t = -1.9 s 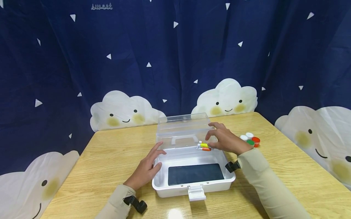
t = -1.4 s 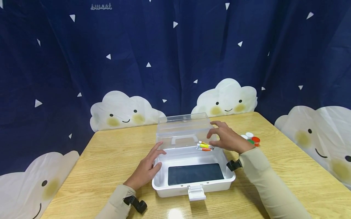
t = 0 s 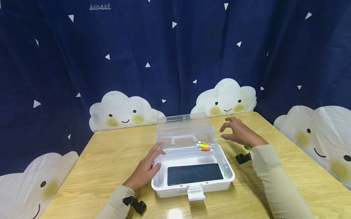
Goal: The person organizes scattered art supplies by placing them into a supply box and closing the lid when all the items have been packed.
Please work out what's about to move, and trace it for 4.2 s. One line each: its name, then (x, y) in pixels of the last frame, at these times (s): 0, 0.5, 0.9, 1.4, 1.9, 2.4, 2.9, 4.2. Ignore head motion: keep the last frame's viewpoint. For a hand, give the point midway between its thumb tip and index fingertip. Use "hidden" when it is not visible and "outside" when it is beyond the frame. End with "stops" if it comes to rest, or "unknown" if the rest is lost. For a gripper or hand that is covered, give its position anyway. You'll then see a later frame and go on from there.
right hand: (223, 135) (225, 134) (227, 134) (228, 134) (231, 135) (235, 135) (237, 135) (240, 137)

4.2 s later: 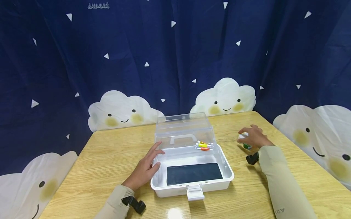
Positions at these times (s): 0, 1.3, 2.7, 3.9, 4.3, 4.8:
small white-lidded paint pot: (242, 137) (242, 139) (242, 138) (234, 128) (231, 126) (228, 125)
right hand: (239, 137) (240, 138) (239, 138) (231, 129) (229, 128) (226, 126)

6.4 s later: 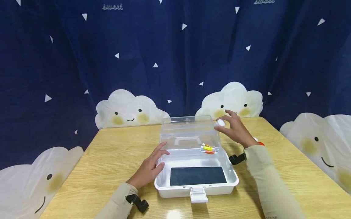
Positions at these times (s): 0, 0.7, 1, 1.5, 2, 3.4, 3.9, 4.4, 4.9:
small white-lidded paint pot: (220, 123) (214, 126) (214, 126) (212, 127) hidden (211, 128) stops
right hand: (218, 125) (210, 127) stops

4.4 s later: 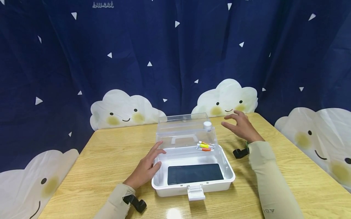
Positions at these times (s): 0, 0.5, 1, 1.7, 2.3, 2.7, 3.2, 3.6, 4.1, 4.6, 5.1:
right hand: (225, 121) (229, 124) (232, 126) (237, 129) (239, 131) (241, 131) (244, 132) (247, 134) (248, 135) stops

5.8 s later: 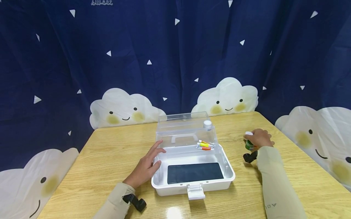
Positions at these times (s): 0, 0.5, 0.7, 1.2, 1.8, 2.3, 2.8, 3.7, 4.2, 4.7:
small white-lidded paint pot: (249, 134) (247, 132) (246, 130) (244, 127) (242, 123) (240, 121) (239, 119) (236, 116) (233, 116) (228, 116)
right hand: (249, 136) (247, 134) (246, 132) (243, 127) (242, 123) (240, 121) (239, 120) (236, 117) (233, 116) (228, 116)

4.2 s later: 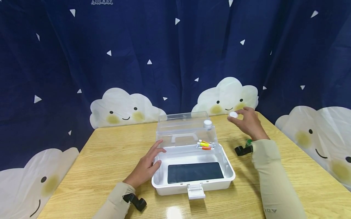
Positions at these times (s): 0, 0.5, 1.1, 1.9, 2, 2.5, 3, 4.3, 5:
small white-lidded paint pot: (233, 116) (228, 116) (222, 115) (212, 115) (211, 115) (208, 116) (206, 117) (200, 123) (199, 125)
right hand: (233, 116) (228, 116) (223, 115) (212, 116) (212, 116) (208, 117) (206, 117) (200, 123) (199, 125)

